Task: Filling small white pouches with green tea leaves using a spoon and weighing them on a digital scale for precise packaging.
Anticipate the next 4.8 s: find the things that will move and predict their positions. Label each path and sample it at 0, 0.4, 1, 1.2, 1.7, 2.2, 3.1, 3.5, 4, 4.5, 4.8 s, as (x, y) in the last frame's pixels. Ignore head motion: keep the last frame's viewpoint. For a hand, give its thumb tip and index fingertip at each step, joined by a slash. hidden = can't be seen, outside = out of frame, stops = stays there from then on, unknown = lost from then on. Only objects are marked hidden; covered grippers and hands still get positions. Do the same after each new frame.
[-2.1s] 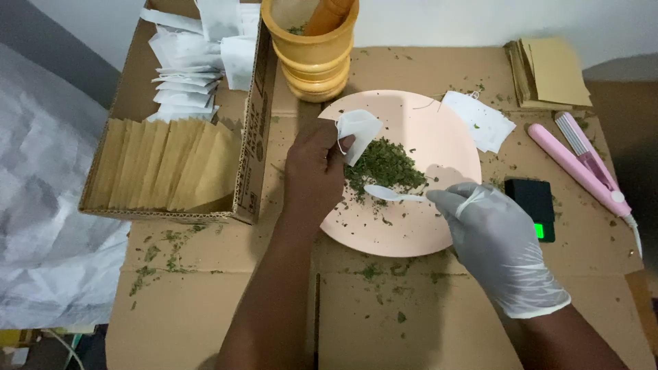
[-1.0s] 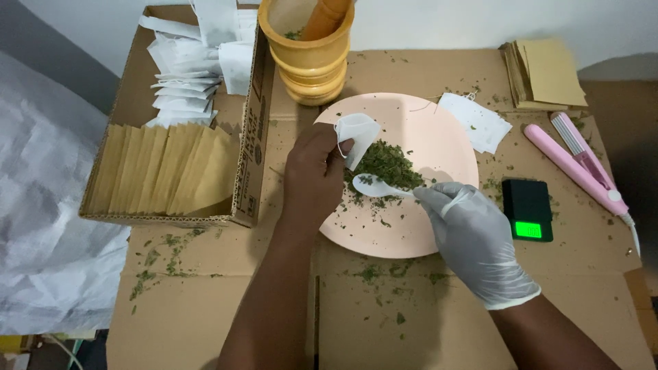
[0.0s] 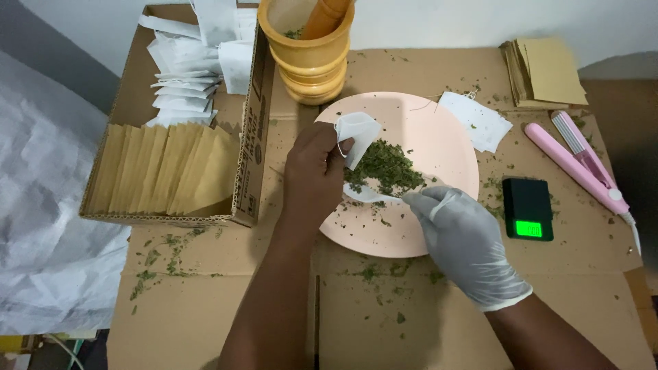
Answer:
white tea pouch with string: (358, 136) (357, 136) (358, 136) (358, 136) (355, 134) (363, 141) (400, 181) (399, 177) (388, 146) (371, 138) (427, 169)
white plastic spoon: (376, 196) (387, 193) (376, 192) (376, 188) (378, 184) (424, 174) (468, 167) (456, 162) (475, 147) (430, 202) (430, 202)
left hand: (345, 136)/(341, 162) (345, 136)/(341, 160) (344, 134)/(339, 162) (345, 133)/(338, 163) (341, 135)/(337, 161) (348, 150)/(347, 138) (379, 180)/(389, 173) (375, 178)/(387, 181) (379, 154)/(384, 141) (362, 148)/(364, 135) (420, 174)/(425, 163)
right hand: (414, 211)/(411, 197) (430, 207)/(427, 188) (418, 209)/(413, 194) (413, 202)/(412, 189) (422, 199)/(415, 188) (474, 193)/(469, 177) (530, 185)/(502, 175) (522, 187)/(490, 177) (515, 173)/(515, 155) (421, 204)/(419, 186) (439, 188)/(448, 169)

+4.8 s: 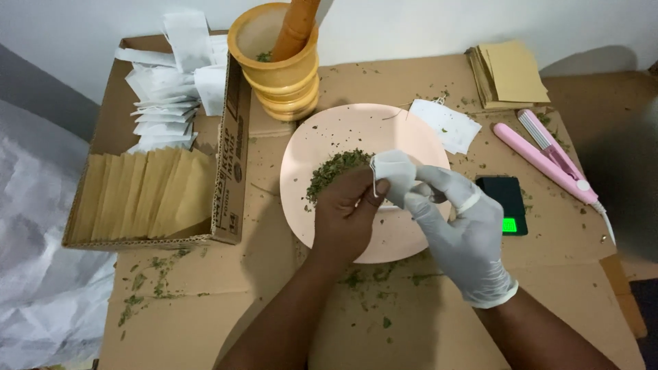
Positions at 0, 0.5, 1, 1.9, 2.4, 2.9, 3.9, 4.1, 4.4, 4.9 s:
white tea pouch with string: (394, 175) (399, 181) (413, 182) (406, 189) (398, 199) (392, 191) (401, 176) (403, 177) (413, 183) (474, 179)
left hand: (386, 180)/(391, 169) (396, 192)/(392, 174) (394, 191)/(388, 165) (404, 201)/(414, 179) (388, 189)/(381, 159) (383, 183)/(376, 161) (393, 196)/(387, 162) (396, 194)/(388, 162) (405, 198)/(397, 165) (389, 187)/(388, 165)
right hand: (407, 192)/(414, 173) (411, 184)/(418, 177) (429, 175)/(435, 166) (419, 178)/(420, 168) (421, 190)/(418, 188) (393, 199)/(396, 179) (409, 196)/(400, 170) (407, 193)/(417, 170) (428, 183)/(434, 171) (493, 173)/(501, 155)

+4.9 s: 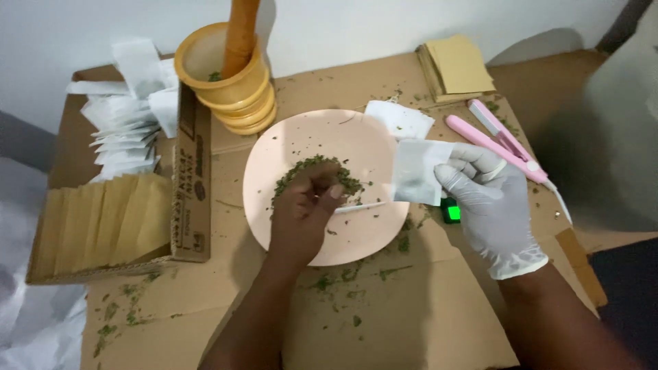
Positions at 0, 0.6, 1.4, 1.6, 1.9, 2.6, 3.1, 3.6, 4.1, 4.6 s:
white tea pouch with string: (419, 172) (482, 171) (461, 177) (421, 198) (393, 210) (362, 185) stops
left hand: (336, 189)/(335, 167) (351, 198)/(350, 181) (356, 199)/(356, 182) (365, 211)/(365, 185) (383, 222)/(380, 198) (357, 204)/(347, 184) stops
right hand: (434, 164)/(441, 146) (495, 168)/(483, 161) (475, 172)/(476, 154) (440, 196)/(442, 179) (410, 201)/(407, 184) (487, 189)/(470, 180) (461, 214)/(467, 179) (468, 219)/(464, 192) (458, 217)/(470, 181) (495, 198)/(488, 183)

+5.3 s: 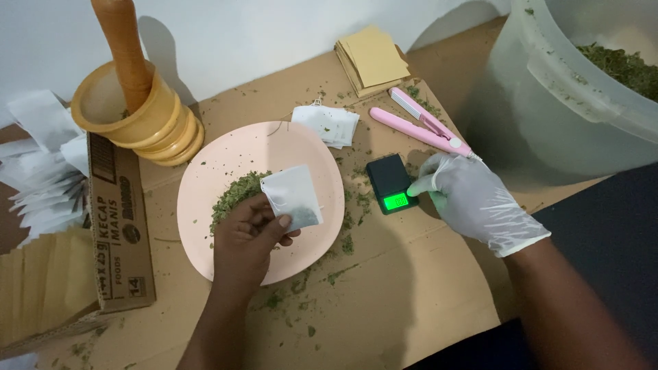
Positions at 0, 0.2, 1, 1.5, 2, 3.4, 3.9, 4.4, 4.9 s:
white tea pouch with string: (292, 198) (292, 197) (314, 207) (325, 205) (393, 156) (393, 165) stops
left hand: (284, 219)/(277, 198) (282, 218)/(277, 196) (303, 226)/(299, 203) (308, 231)/(304, 207) (296, 222)/(298, 201) (289, 220)/(292, 201) stops
right hand: (431, 191)/(415, 180) (431, 192)/(416, 180) (341, 223)/(331, 197) (342, 209)/(336, 191) (412, 164)/(402, 159) (431, 150)/(427, 142) stops

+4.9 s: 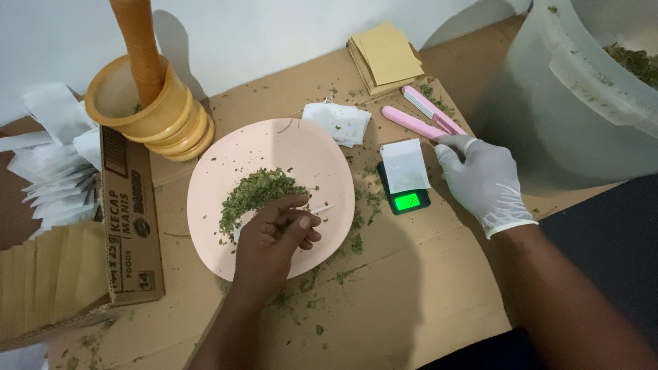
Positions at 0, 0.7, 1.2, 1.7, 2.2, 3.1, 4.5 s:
white tea pouch with string: (405, 165) (405, 165) (405, 165) (405, 165) (405, 165) (385, 167) (204, 178)
white plastic spoon: (283, 221) (283, 221) (283, 221) (283, 221) (283, 221) (283, 221) (269, 215)
left hand: (299, 221)/(303, 201) (299, 220)/(303, 200) (300, 220)/(303, 200) (301, 220)/(303, 201) (301, 221)/(303, 200) (254, 200)/(254, 184) (184, 186)/(173, 166)
right hand: (441, 148)/(443, 142) (443, 150)/(439, 144) (443, 149)/(441, 143) (442, 151)/(441, 145) (440, 152)/(439, 142) (402, 151)/(385, 115) (297, 215)/(292, 208)

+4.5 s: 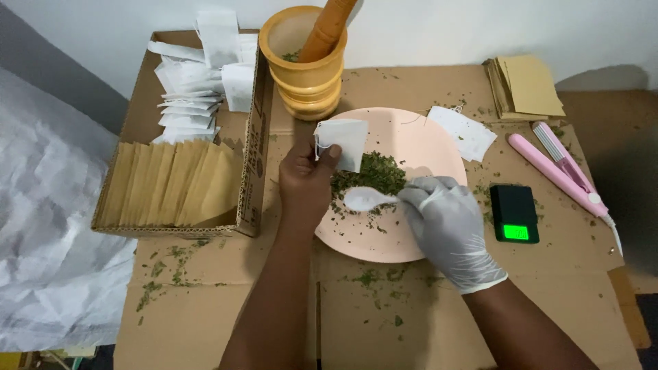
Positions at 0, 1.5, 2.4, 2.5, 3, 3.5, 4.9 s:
white tea pouch with string: (343, 144) (361, 157) (372, 164) (372, 164) (374, 166) (378, 169) (425, 202)
white plastic spoon: (378, 198) (394, 219) stops
left hand: (334, 145)/(326, 123) (356, 159)/(348, 176) (367, 167)/(372, 164) (367, 166)/(371, 164) (368, 167)/(372, 167) (375, 172)/(365, 187) (427, 202)/(421, 201)
right hand: (404, 208)/(402, 199) (549, 214)/(532, 187) (542, 221)/(519, 197) (542, 222)/(520, 196) (541, 221)/(523, 197) (566, 237)/(543, 211) (469, 242)/(472, 209)

